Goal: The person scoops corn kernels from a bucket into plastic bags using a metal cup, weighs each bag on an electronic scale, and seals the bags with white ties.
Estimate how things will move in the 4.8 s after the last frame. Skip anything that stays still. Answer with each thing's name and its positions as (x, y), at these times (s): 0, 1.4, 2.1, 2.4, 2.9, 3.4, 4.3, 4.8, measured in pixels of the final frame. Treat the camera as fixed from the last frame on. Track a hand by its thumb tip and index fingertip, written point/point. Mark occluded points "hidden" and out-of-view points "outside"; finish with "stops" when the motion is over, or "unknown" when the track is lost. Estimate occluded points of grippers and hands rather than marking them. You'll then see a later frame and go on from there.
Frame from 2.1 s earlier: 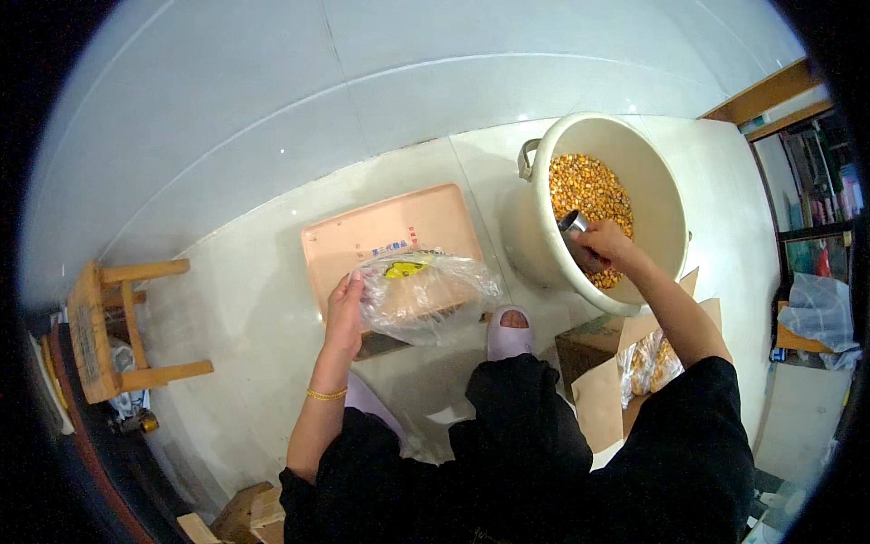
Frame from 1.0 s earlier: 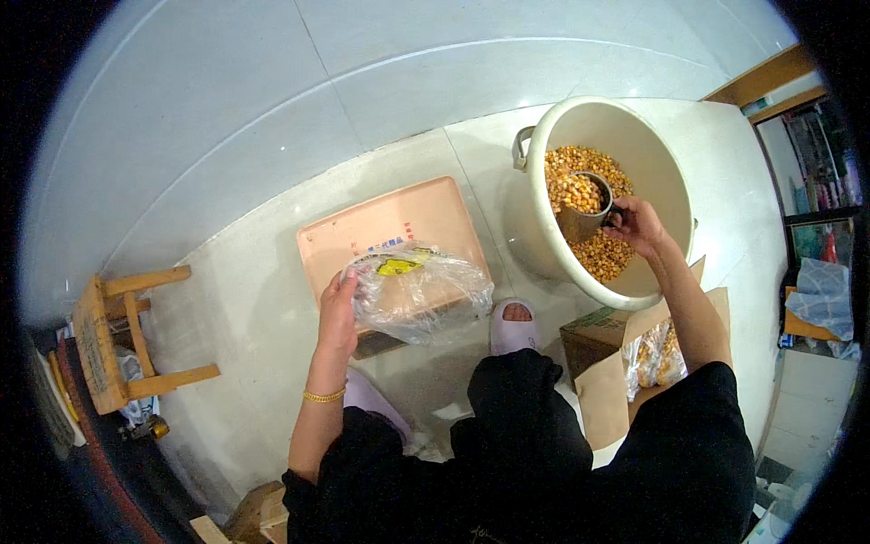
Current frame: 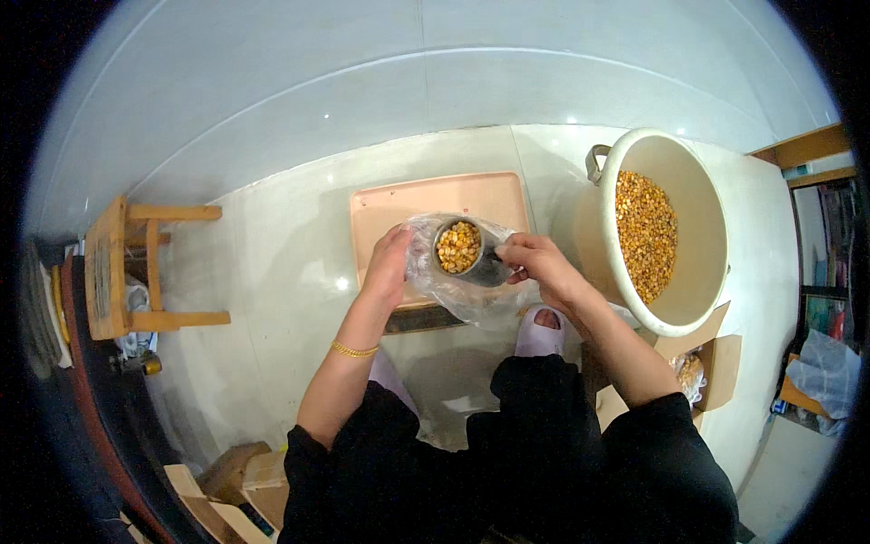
stainless steel cup with black handle: (470, 252) (478, 226) (671, 203) (621, 232) (640, 239) (587, 209) (479, 207) (492, 198)
clear plastic bag with yellow logo: (455, 275) (449, 248) (460, 237) (459, 239) stops
left hand: (409, 225)/(424, 227) (400, 243)/(409, 236) (402, 248)/(410, 237) (405, 248)/(411, 240) (402, 251)/(406, 239) stops
right hand: (501, 248)/(503, 262) (508, 244)/(510, 247) (662, 222)/(665, 221) (614, 245)/(620, 246) (679, 242)/(673, 245) (650, 232)/(639, 223) (496, 253)/(492, 249) (494, 245)/(500, 240)

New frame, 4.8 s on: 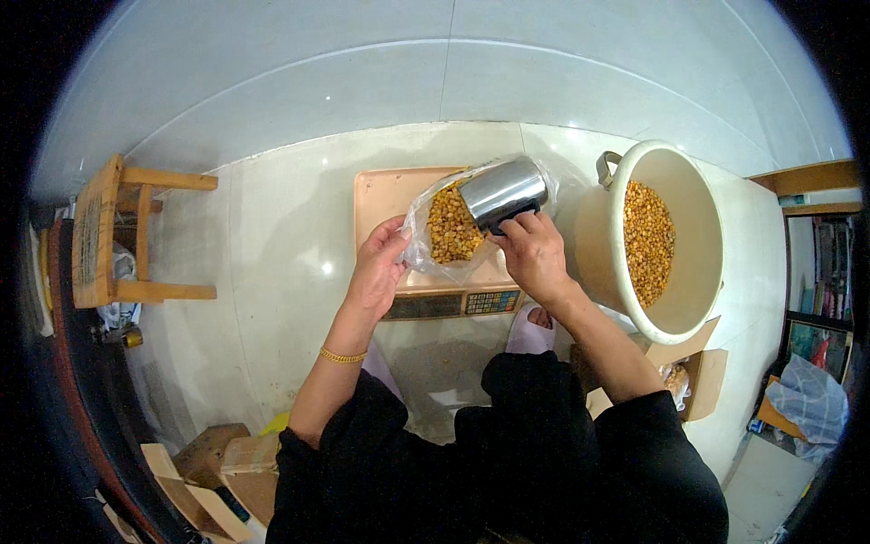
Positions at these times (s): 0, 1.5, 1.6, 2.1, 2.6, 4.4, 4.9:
stainless steel cup with black handle: (503, 192) (514, 196) (508, 196) (521, 197) (641, 252) (638, 266) (638, 266)
left hand: (406, 231)/(411, 219) (403, 229)/(410, 219) (402, 230)/(409, 220) (401, 230)/(408, 219) (416, 245)/(409, 213) (339, 223)/(348, 206) (427, 205)/(439, 186)
right hand: (500, 239)/(507, 234) (513, 243)/(513, 234) (508, 247)/(510, 239) (564, 239)/(566, 230) (644, 264)/(647, 264) (562, 184)/(543, 148) (441, 199)/(438, 222)

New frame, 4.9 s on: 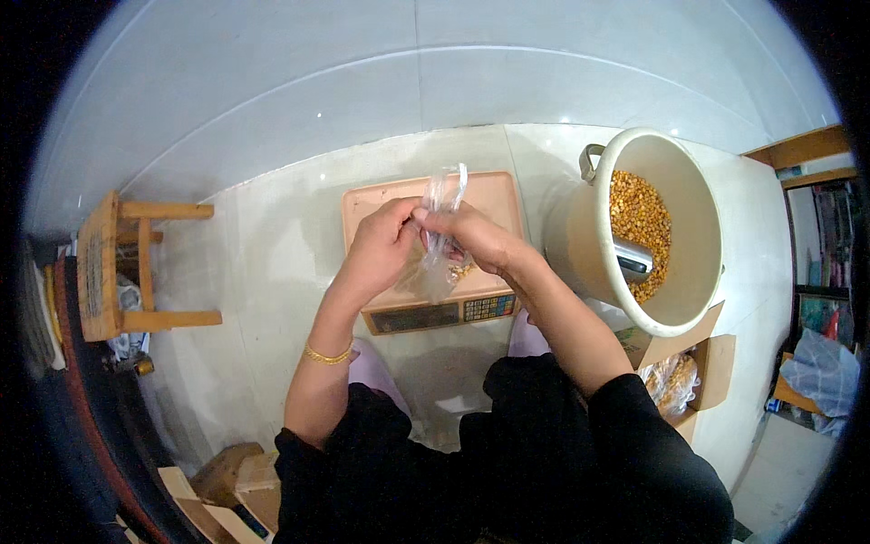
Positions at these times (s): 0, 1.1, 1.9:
left hand: (409, 219)/(419, 199) (409, 225)/(419, 227) (356, 218)/(366, 220)
right hand: (422, 212)/(422, 235) (434, 231)/(433, 230) (487, 227)/(488, 225)

